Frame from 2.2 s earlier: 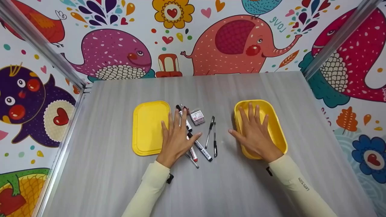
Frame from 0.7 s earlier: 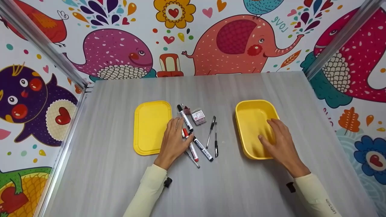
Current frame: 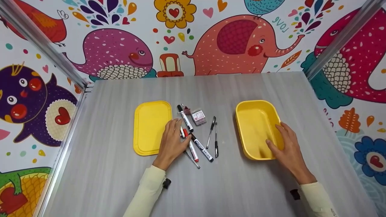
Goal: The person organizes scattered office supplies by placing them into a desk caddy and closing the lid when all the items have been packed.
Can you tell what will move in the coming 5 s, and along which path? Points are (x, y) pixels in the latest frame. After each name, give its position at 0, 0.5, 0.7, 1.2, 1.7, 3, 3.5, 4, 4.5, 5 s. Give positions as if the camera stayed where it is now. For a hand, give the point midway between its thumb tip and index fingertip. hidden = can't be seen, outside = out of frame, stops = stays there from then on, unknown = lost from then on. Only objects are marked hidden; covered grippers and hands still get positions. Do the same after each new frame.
left hand: (185, 130) (184, 130) (184, 130) (183, 131) (182, 131) (179, 135) (177, 135) (177, 135) (176, 133) (178, 130)
right hand: (271, 137) (277, 141) (278, 142) (279, 146) stops

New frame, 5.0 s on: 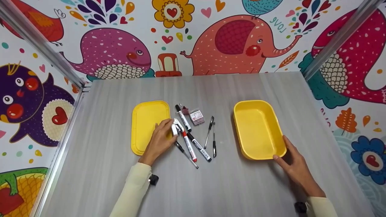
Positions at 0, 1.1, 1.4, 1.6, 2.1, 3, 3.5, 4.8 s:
white mini stapler: (177, 127) (189, 124) (196, 124) (200, 123) (207, 123) (218, 121) (225, 121) (240, 122)
left hand: (176, 130) (188, 128) (195, 128) (199, 128) (205, 127) (216, 125) (224, 125) (239, 126)

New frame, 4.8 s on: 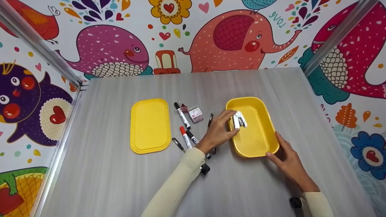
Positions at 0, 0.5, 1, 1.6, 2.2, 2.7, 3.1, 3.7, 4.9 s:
white mini stapler: (239, 119) (245, 121) (250, 124) (260, 131) (266, 143) stops
left hand: (238, 123) (244, 124) (250, 127) (261, 133) (267, 145) (268, 146) (268, 145) (265, 140) (234, 128)

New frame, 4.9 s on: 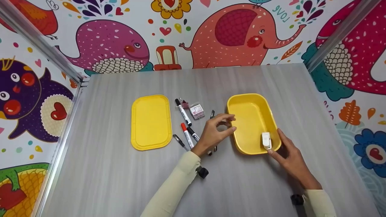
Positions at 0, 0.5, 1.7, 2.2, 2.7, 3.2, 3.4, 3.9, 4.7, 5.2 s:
small clear box of clips: (197, 111) (197, 111) (197, 111) (197, 111) (197, 111) (197, 111) (198, 110) (207, 113) (220, 119) (226, 121)
left hand: (235, 125) (220, 120) (198, 113) (195, 113) (194, 114) (193, 113) (195, 113) (205, 118) (217, 122) (222, 124)

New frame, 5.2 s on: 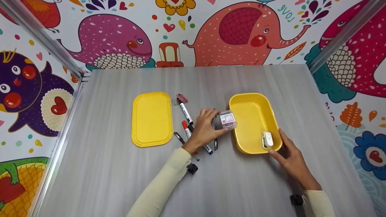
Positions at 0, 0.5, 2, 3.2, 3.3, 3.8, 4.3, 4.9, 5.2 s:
small clear box of clips: (227, 120) (234, 125) (247, 132) (257, 139) (258, 139) (258, 141) (253, 142) stops
left hand: (224, 123) (231, 128) (244, 136) (254, 141) (255, 141) (256, 143) (254, 137) (247, 128) (238, 125)

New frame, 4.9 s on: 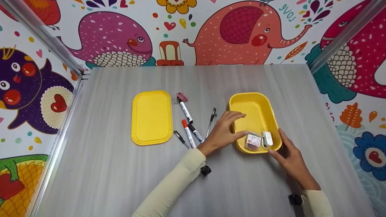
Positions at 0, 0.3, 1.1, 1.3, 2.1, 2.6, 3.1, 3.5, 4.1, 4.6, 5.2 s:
left hand: (247, 127) (238, 125) (217, 121) (211, 121) (191, 115) (184, 110) (180, 106) (179, 102) stops

